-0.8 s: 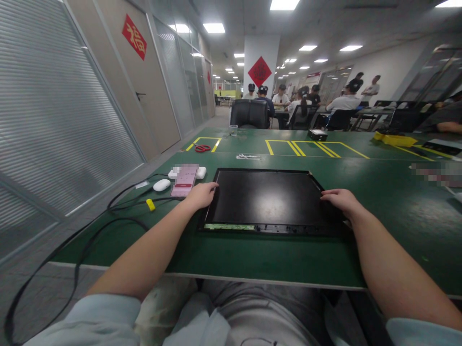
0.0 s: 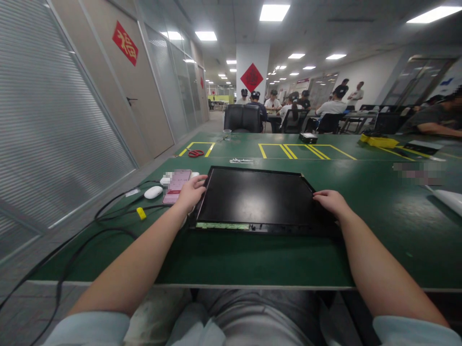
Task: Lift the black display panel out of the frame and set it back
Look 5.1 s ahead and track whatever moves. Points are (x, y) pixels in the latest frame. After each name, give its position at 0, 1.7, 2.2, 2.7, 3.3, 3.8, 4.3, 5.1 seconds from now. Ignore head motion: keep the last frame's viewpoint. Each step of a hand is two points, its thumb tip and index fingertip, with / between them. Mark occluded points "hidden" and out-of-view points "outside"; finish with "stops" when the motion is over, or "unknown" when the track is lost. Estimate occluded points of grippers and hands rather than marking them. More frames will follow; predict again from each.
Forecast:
black display panel: (258, 196) (258, 194) (261, 186) (265, 179) (293, 172) hidden hidden (343, 179)
left hand: (207, 191)/(209, 178) (218, 189)/(216, 181) unknown
right hand: (314, 198)/(311, 198) (313, 198)/(311, 198) (314, 191)/(314, 193) (333, 174)/(315, 179) (347, 177)/(344, 170) unknown

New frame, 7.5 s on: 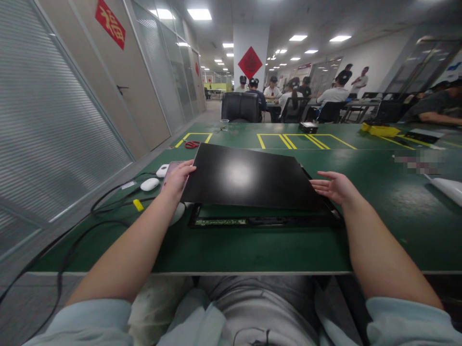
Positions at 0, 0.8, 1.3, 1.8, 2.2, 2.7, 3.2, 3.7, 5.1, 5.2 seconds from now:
black display panel: (252, 177) (251, 180) (254, 183) (256, 185) (257, 185) (257, 187) (258, 187) (259, 189) stops
left hand: (195, 169)/(197, 160) (199, 173)/(199, 167) (207, 177)/(206, 171) (210, 181)/(209, 174) (209, 182)/(209, 174) (213, 183)/(209, 177) (213, 185)/(211, 178) (214, 185)/(209, 179) (210, 189)/(212, 186) (211, 190)/(212, 187)
right hand: (319, 176)/(315, 173) (317, 174)/(315, 176) (319, 173)/(317, 177) (315, 175)/(315, 179) (315, 178)/(315, 183) (316, 182)/(315, 186) (315, 183)/(314, 187) (316, 184)/(314, 187) (319, 185)/(315, 183) (318, 185)/(315, 183)

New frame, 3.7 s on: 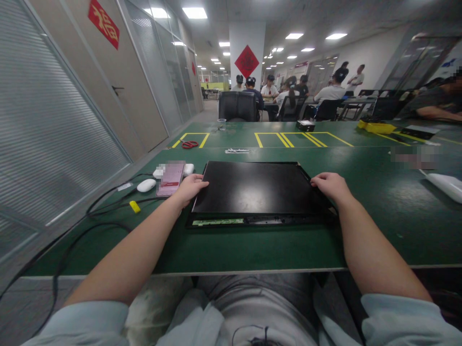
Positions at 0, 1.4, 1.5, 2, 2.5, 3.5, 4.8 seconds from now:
left hand: (211, 185)/(206, 179) (208, 189)/(209, 186) (208, 190)/(209, 186) (208, 190)/(209, 187) (208, 190)/(210, 185) (205, 188)/(205, 175) (205, 179)/(199, 169)

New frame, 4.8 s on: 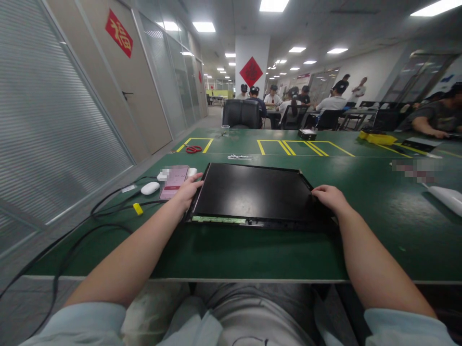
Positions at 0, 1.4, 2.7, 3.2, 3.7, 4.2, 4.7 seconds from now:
black display panel: (257, 191) (254, 188) (267, 180) (299, 175) (333, 168) (341, 173) (350, 174)
left hand: (207, 184)/(202, 174) (212, 181)/(210, 173) (205, 175)/(202, 173) (216, 187)/(214, 183) (215, 193)/(218, 190) stops

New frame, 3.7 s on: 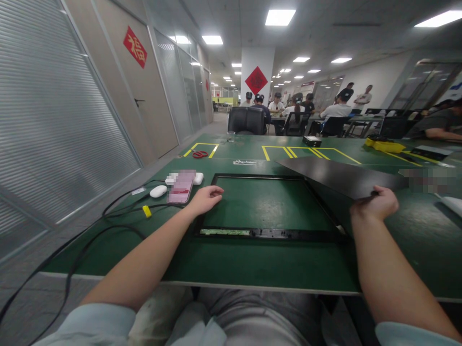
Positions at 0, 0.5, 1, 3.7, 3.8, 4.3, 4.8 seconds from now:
black display panel: (339, 176) (348, 180) (357, 182) (312, 179) (304, 177) (279, 177) (262, 183)
left hand: (221, 198)/(223, 194) (222, 199)/(224, 196) (222, 199)/(224, 196) (220, 196)/(223, 192) (221, 191)/(220, 185) (202, 171)/(213, 171) (203, 176)/(211, 166)
right hand: (369, 188)/(380, 194) (375, 193)/(383, 192) (374, 193)/(387, 192) (349, 186)/(355, 182) (348, 185)/(352, 178) (344, 184)/(338, 173) unknown

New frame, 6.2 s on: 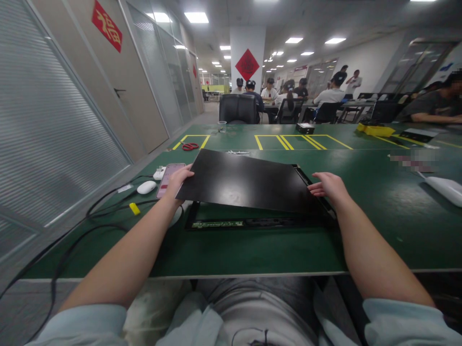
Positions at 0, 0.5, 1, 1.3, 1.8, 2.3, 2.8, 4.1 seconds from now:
black display panel: (247, 180) (251, 183) (254, 185) stops

